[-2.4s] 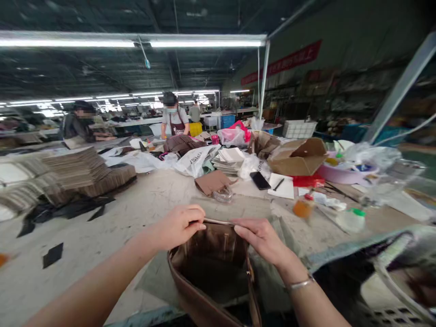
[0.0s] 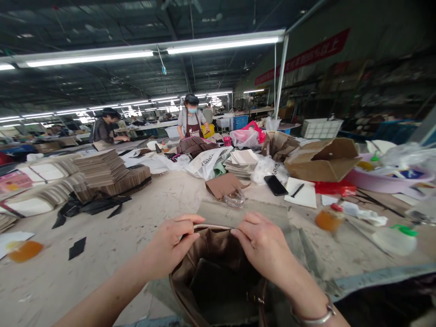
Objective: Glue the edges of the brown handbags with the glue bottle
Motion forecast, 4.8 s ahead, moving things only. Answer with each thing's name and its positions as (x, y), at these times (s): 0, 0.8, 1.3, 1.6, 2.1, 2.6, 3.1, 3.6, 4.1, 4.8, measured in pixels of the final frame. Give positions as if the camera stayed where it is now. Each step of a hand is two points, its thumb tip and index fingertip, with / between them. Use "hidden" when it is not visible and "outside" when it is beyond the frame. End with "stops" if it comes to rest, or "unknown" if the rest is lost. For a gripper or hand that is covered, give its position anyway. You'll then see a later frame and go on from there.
brown handbag: (219, 277) (217, 280) (220, 281) (217, 279) (219, 278) (225, 272) (227, 276) (221, 280) (221, 275) (223, 266)
grey-green cloth sheet: (235, 213) (235, 213) (235, 213) (235, 213) (235, 213) (235, 213) (235, 213) (286, 260) (274, 216) (274, 216)
left hand: (196, 232)/(189, 247) (194, 229)/(191, 241) (198, 228)/(195, 238) (197, 227)/(195, 238) (204, 226)/(199, 236) (194, 211)/(184, 188) (208, 224)/(207, 215) (202, 225)/(204, 218) (205, 222)/(204, 224) (205, 216)/(202, 220)
right hand: (237, 230)/(241, 240) (216, 243)/(226, 234) (219, 233)/(229, 241) (212, 245)/(221, 235) (214, 229)/(227, 239) (223, 215)/(231, 225) (254, 210)/(249, 207) (297, 231)/(284, 230) (222, 225)/(221, 204) (216, 211)/(221, 218)

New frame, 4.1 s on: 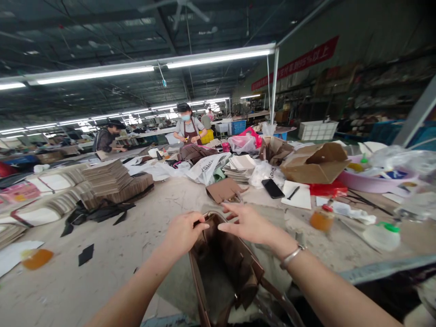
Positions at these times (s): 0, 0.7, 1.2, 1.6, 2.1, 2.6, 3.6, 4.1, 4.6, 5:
brown handbag: (221, 271) (223, 264) (223, 261) (225, 261) (218, 265) (223, 264) (219, 261) (218, 267) (221, 270) (226, 280)
left hand: (206, 224)/(206, 227) (206, 219)/(204, 223) (206, 218)/(204, 225) (209, 221)/(208, 215) (207, 228)/(205, 224) (211, 218)/(207, 225) (203, 220)/(202, 229) (210, 228)/(213, 221) (215, 216)/(226, 208) (222, 214)/(225, 215)
right hand: (221, 226)/(220, 208) (216, 214)/(221, 220) (213, 226)/(216, 215) (214, 213)/(219, 217) (218, 215)/(224, 220) (219, 215)/(226, 220) (216, 213)/(221, 218) (215, 212)/(218, 216) (235, 249)/(234, 218) (245, 246)/(252, 257)

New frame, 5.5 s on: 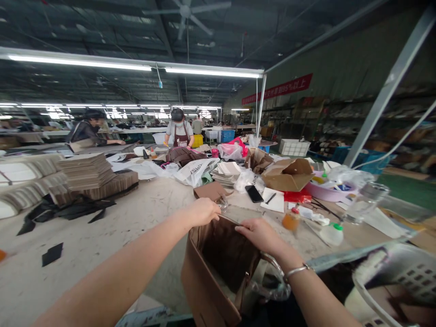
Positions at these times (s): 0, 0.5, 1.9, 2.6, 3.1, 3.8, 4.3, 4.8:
brown handbag: (219, 271) (217, 272) (207, 266) (205, 267) (205, 266) (207, 263) stops
left hand: (219, 218)/(217, 219) (212, 215)/(210, 220) (206, 210)/(202, 222) (207, 212)/(205, 222) (208, 214)/(209, 221) (205, 220)/(208, 224) (205, 221)/(207, 225) (206, 223)/(207, 230)
right hand: (237, 226)/(241, 236) (220, 225)/(219, 214) (214, 220)/(212, 220) (214, 219)/(213, 222) (213, 222)/(214, 226) (215, 223)/(214, 226) stops

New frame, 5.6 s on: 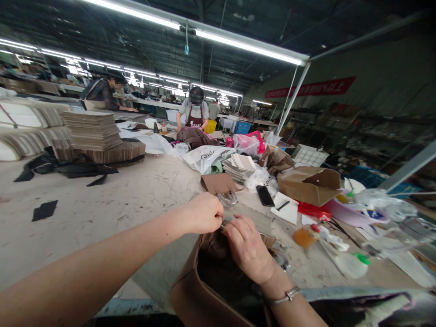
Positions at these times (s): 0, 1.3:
brown handbag: (221, 282) (231, 285)
left hand: (217, 219)/(218, 227) (220, 224)/(208, 236)
right hand: (232, 234)/(222, 235) (226, 229)/(233, 237)

